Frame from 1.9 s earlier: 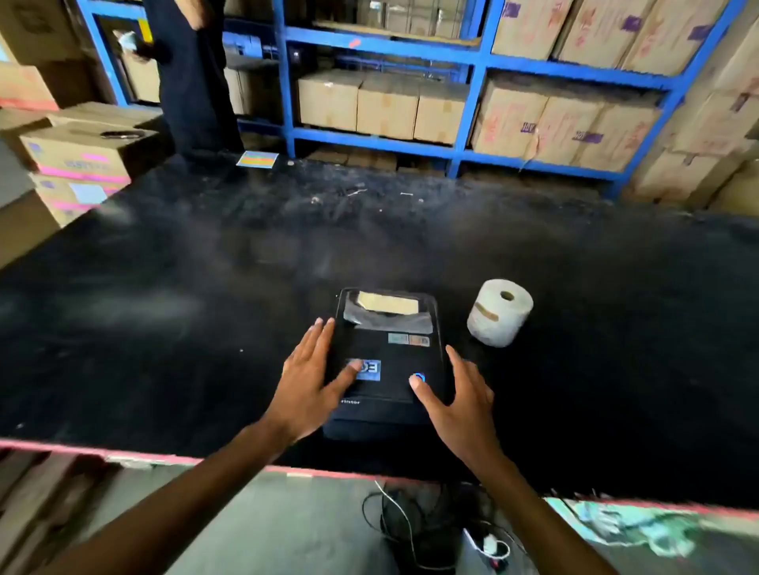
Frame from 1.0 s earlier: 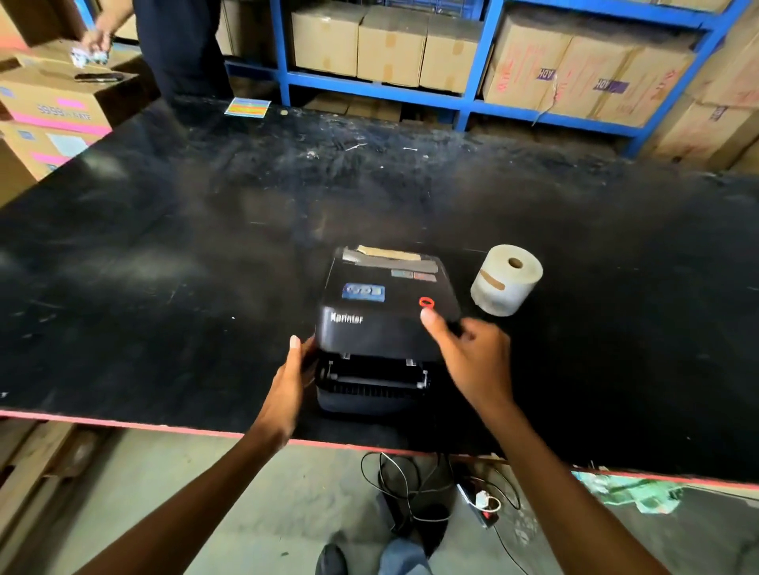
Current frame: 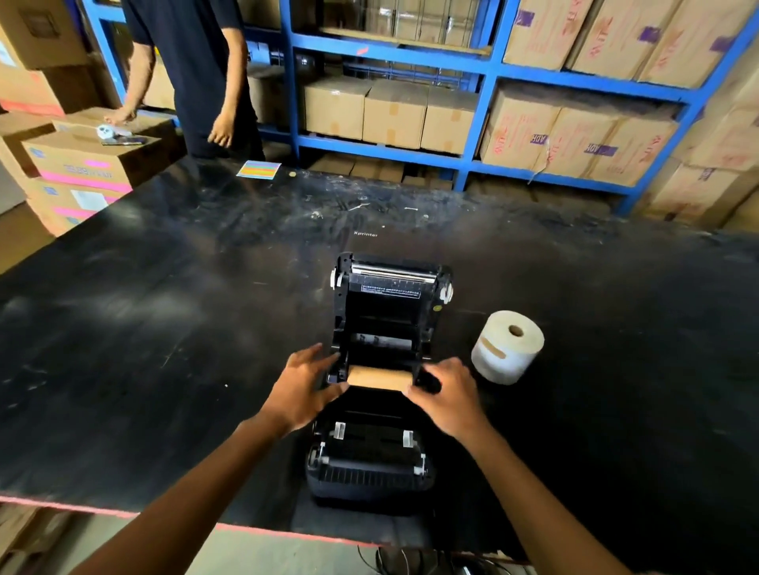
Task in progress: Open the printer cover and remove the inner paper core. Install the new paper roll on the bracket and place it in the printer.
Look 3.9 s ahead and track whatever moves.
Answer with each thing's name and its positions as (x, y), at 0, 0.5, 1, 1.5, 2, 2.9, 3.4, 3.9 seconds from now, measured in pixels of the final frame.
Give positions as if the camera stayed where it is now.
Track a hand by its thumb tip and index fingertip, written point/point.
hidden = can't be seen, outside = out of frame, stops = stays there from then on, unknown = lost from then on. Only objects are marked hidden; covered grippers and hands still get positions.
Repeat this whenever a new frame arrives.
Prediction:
brown cardboard core: (379, 378) (400, 349) (549, 412) (553, 446) (486, 408) (510, 448) stops
white paper roll: (506, 347) (506, 347) (506, 347) (506, 347) (506, 347) (506, 344) (531, 353) (577, 379)
black roll spindle: (382, 379) (403, 349) (548, 409) (561, 445) (560, 419) (534, 463) stops
black spindle end plate: (344, 373) (362, 342) (488, 367) hidden hidden hidden hidden hidden
strip of brown tape: (492, 349) (492, 349) (492, 349) (492, 349) (492, 349) (534, 342) (560, 337) (624, 381)
left hand: (344, 384)/(336, 352) (365, 358)/(363, 343) (493, 379)/(486, 365) (497, 416)/(487, 397) (486, 416)/(478, 408) (462, 335)/(472, 356) (511, 323)/(509, 350) (598, 364)/(579, 379)
right hand: (408, 388)/(421, 372) (434, 354)/(439, 339) (585, 418)/(578, 419) (593, 441)/(589, 447) (585, 416)/(584, 433) (506, 358)/(513, 327) (565, 351)/(561, 350) (632, 371)/(626, 359)

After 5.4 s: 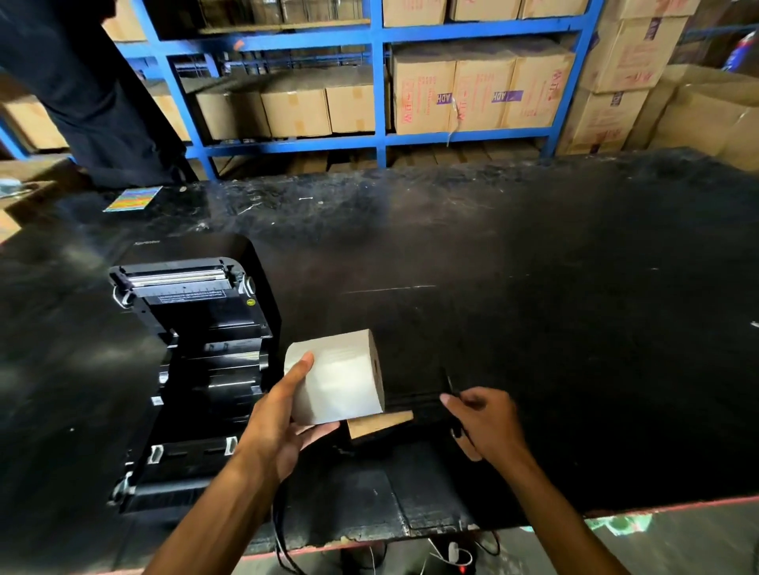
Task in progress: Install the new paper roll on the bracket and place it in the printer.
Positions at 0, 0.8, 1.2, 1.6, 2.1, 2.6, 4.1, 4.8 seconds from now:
white paper roll: (336, 377) (362, 350) (378, 346) (408, 341) (441, 349) (432, 353) (282, 359) (194, 370)
black roll spindle: (425, 401) (413, 342) (405, 341) (398, 339) (430, 344) (421, 348) (272, 359) hidden
black spindle end plate: hidden hidden hidden hidden hidden (370, 346) (221, 377) hidden
left hand: (315, 358)/(315, 370) (339, 333)/(345, 342) (359, 325)/(358, 335) (383, 308)/(379, 326) (356, 394)/(350, 374) (371, 339)/(375, 326) (223, 382)/(224, 363) (143, 360)/(165, 358)
right hand: (442, 399)/(456, 418) (420, 353)/(422, 337) (413, 328)/(422, 300) (425, 319)/(420, 308) (462, 325)/(449, 328) (451, 328)/(439, 329) (279, 352)/(315, 298) (185, 373)/(221, 320)

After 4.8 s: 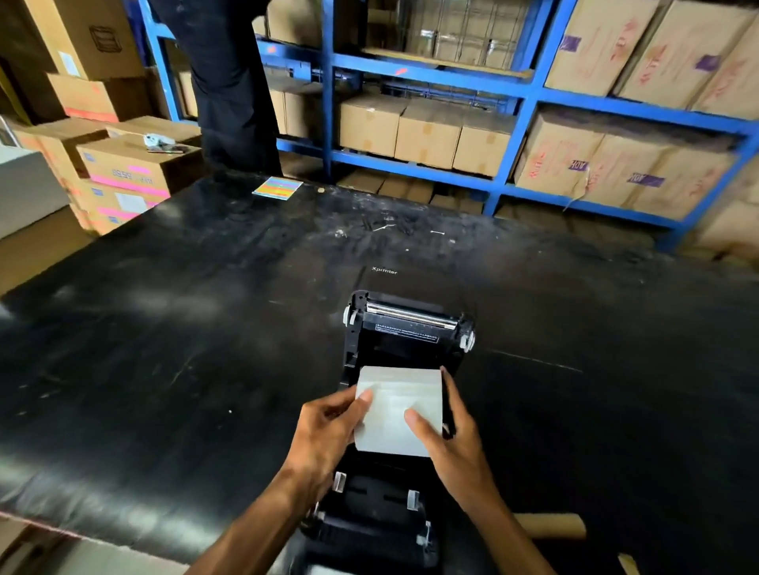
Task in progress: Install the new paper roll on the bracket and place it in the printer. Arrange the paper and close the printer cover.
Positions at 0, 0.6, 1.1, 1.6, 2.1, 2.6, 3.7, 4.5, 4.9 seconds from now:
white paper roll: (400, 410) (397, 403) (393, 410) (390, 420) (390, 425) (388, 427) stops
left hand: (374, 392)/(381, 392) (369, 391)/(376, 382) (369, 408)/(365, 383) (366, 426)/(361, 395) (363, 439)/(356, 406) (358, 445)/(345, 454) (350, 463)/(345, 472) stops
right hand: (406, 417)/(435, 368) (396, 405)/(440, 356) (389, 430)/(439, 379) (391, 440)/(434, 391) (392, 449)/(429, 401) (407, 456)/(417, 472) (412, 475)/(411, 478) (413, 478)/(410, 489) (413, 479)/(410, 496)

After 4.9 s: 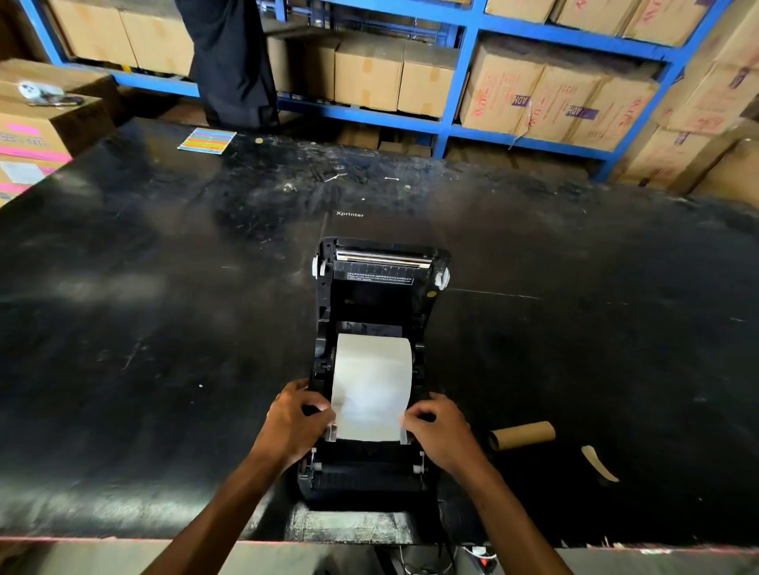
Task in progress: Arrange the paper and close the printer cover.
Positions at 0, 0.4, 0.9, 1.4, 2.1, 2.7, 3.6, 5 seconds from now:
white paper roll: (372, 378) (373, 378) (374, 377) (373, 377) (372, 377) (370, 377) (372, 377) (374, 398)
left hand: (333, 412)/(335, 418) (339, 409)/(334, 417) (337, 410)/(336, 415) (333, 408)/(333, 417) (336, 406)/(332, 416) (331, 410)/(328, 416) (346, 439)/(343, 435) (339, 559)/(339, 549)
right hand: (402, 417)/(401, 433) (397, 413)/(398, 427) (399, 414)/(401, 430) (398, 419)/(401, 439) (397, 413)/(395, 426) (397, 419)/(401, 417) (379, 445)/(379, 454) (411, 572)/(398, 571)

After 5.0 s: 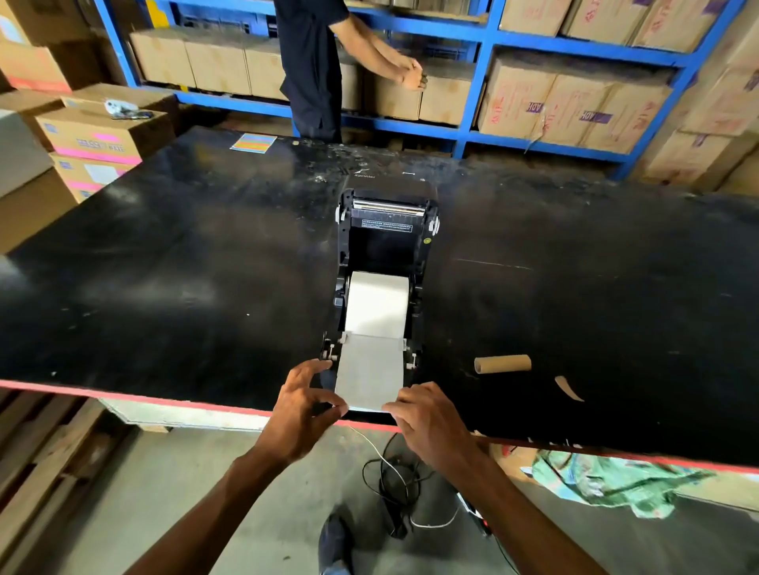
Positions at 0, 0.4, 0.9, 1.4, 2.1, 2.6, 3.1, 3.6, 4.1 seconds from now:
black printer cover: (388, 213) (388, 213) (382, 210) (378, 262) (379, 312) stops
left hand: (347, 411)/(347, 408) (332, 383)/(332, 378) (306, 339)/(321, 360) (301, 341)/(320, 359) (327, 335)/(327, 353) (331, 339)/(342, 365) (328, 339)/(340, 366) (329, 338)/(340, 364) (329, 333)/(336, 361)
right hand: (399, 425)/(390, 423) (385, 419)/(392, 420) (396, 207)/(408, 179) (414, 291)/(415, 263) (413, 345)/(426, 338) (414, 350)/(409, 350) (414, 348)/(410, 351) stops

